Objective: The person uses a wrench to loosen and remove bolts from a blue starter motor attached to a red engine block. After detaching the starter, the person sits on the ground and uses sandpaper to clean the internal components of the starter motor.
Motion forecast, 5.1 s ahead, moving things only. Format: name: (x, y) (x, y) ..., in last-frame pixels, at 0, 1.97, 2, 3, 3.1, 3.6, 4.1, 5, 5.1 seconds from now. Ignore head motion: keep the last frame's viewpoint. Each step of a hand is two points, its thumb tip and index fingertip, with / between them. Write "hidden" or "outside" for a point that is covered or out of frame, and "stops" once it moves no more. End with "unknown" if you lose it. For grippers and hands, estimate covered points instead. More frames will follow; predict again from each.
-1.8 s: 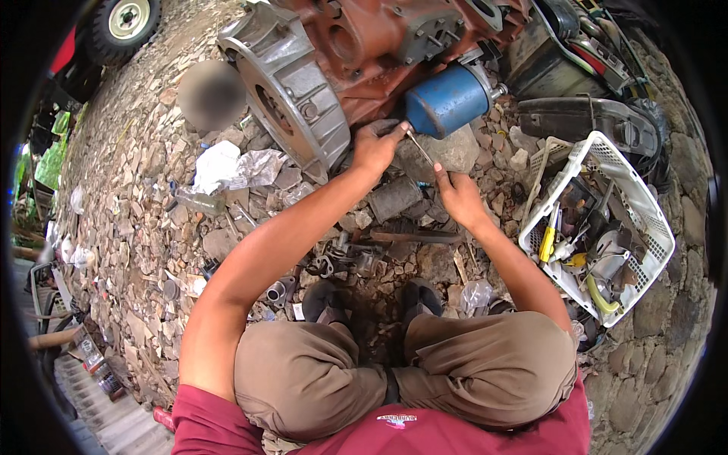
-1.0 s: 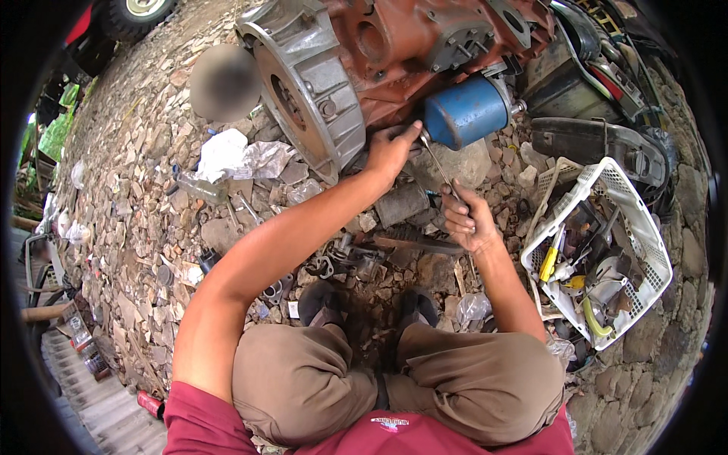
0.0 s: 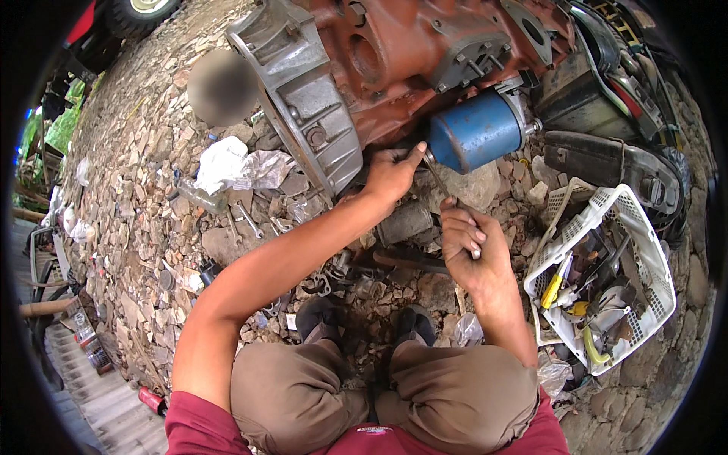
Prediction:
long steel combination wrench: (446, 193) (440, 189) (441, 190) (469, 176) (488, 200) (475, 214) (456, 193) (441, 193) (437, 191)
left hand: (425, 145)/(426, 160) (426, 161)/(428, 155) (426, 161)/(429, 156) (411, 150)/(414, 150) (423, 157)/(416, 149) (433, 161)/(421, 150) (402, 155)/(420, 167) (412, 158)/(417, 156) (412, 160)/(418, 156)
right hand: (462, 201)/(459, 200) (449, 217)/(452, 218) (451, 219)/(454, 219) (470, 172)/(471, 164) (504, 192)/(498, 188) (486, 209)/(478, 206) (494, 216)/(481, 210) (458, 215)/(448, 199) (453, 213)/(444, 196)

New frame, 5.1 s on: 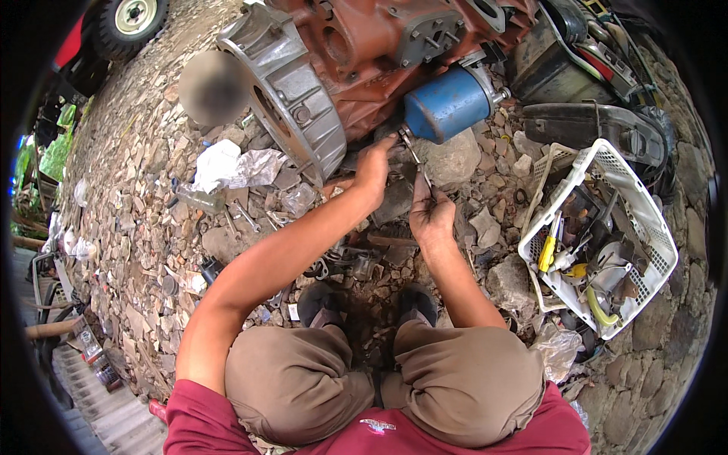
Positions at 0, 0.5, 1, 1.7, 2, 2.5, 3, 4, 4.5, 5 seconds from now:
long steel combination wrench: (421, 168) (412, 168) (418, 168) (415, 162) (438, 172) (426, 165) (425, 171) (395, 108) (435, 162) (429, 172)
left hand: (392, 138)/(398, 137) (394, 139)/(395, 134) (410, 141)/(403, 132) (392, 127)/(399, 135) (397, 132)/(396, 134) (409, 137)/(404, 136) (409, 140)/(405, 134) (391, 125)/(399, 128) (403, 136)/(404, 136) (398, 130)/(399, 135)
right hand: (438, 187)/(428, 172) (425, 187)/(416, 175) (430, 187)/(419, 178) (406, 157)/(409, 157) (466, 180)/(454, 174) (451, 182)/(439, 169) (452, 196)/(441, 191) (382, 113)/(403, 105) (441, 185)/(449, 167) (435, 190)/(437, 174)

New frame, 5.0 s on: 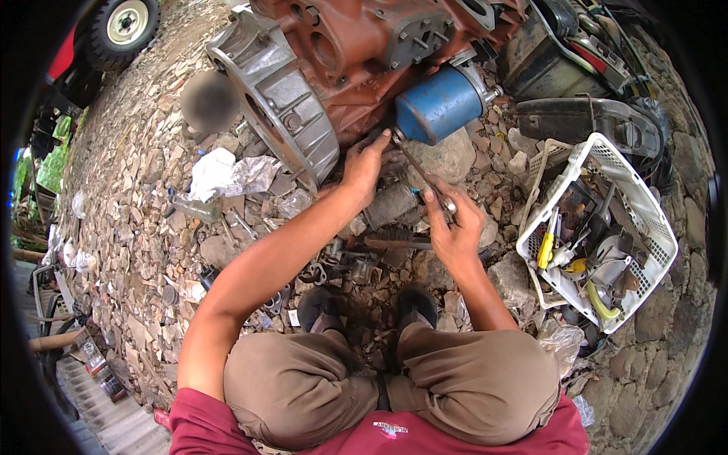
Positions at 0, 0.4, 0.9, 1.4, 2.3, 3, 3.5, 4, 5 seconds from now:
long steel combination wrench: (423, 174) (475, 177) (465, 184) (436, 179) (425, 148) (429, 178) (418, 177) (418, 177) (420, 169)
left hand: (391, 133)/(393, 137) (398, 134)/(396, 136) (404, 133)/(393, 131) (402, 146)/(402, 152) (392, 130)/(396, 130) (413, 149)/(396, 136) (408, 144)/(385, 130) (412, 148)/(390, 132) (394, 134)/(389, 130)
right hand: (429, 192)/(431, 175) (516, 176)/(503, 169) (505, 195)/(495, 188) (473, 205)/(462, 192) (434, 149)/(441, 150) (460, 202)/(452, 201) (440, 199)/(428, 198) (437, 204)/(427, 200) (451, 190)/(439, 190)

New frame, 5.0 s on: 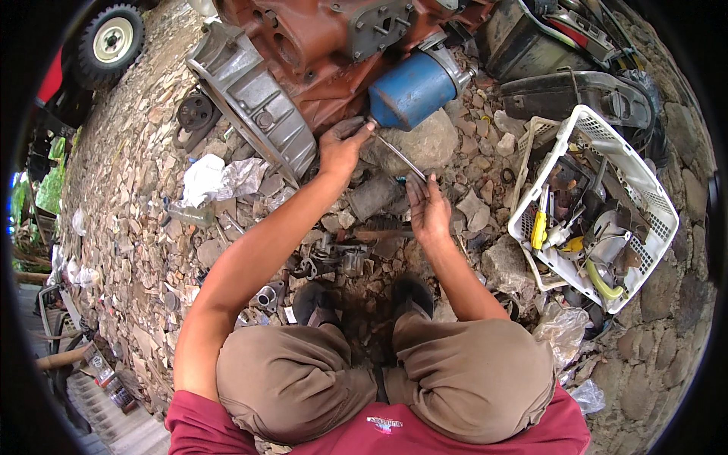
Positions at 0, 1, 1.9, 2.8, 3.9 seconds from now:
long steel combination wrench: (402, 157) (397, 142) (396, 158) (372, 130) hidden
left hand: (371, 124)/(367, 122) (351, 111)/(362, 121) stops
right hand: (435, 176)/(424, 177) (420, 165)/(418, 152) (415, 192)/(419, 184) (393, 156)/(384, 141) (376, 149)/(372, 130)

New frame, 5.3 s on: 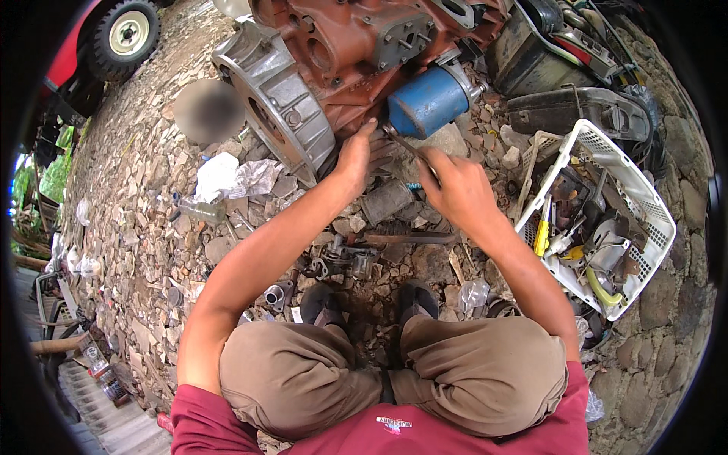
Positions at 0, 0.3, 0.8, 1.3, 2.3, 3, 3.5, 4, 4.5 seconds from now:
long steel combination wrench: (414, 152) (394, 130) (419, 160) (413, 178) (417, 161) (414, 161) (409, 152) (400, 138) (413, 155)
left hand: (372, 119)/(384, 130) (374, 113)/(397, 131) (389, 111)/(389, 122) (381, 125)/(384, 132) stops
right hand: (426, 168)/(429, 155) (405, 158)/(410, 146) (442, 203)/(440, 175) (434, 214)/(434, 188) (435, 190)/(440, 183) (436, 198)/(438, 185) (427, 183)/(428, 164) (421, 166)/(420, 158) (415, 168)/(434, 178)

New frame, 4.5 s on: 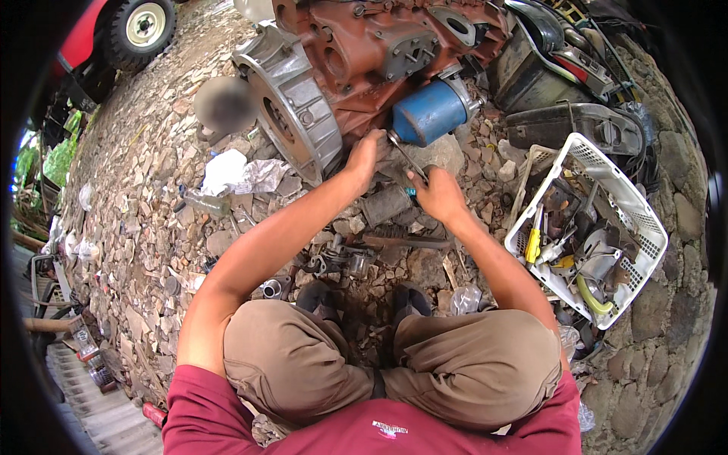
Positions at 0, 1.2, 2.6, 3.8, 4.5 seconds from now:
long steel combination wrench: (411, 162) hidden (394, 190) hidden hidden
left hand: (382, 127)/(387, 136) (379, 128)/(398, 133) (373, 176)/(373, 176) (242, 273)/(243, 272) (249, 296)/(248, 292)
right hand: (412, 174)/(429, 184) (401, 148)/(405, 146) (409, 205)/(416, 204) (285, 249)/(277, 241) (271, 258)/(262, 250)

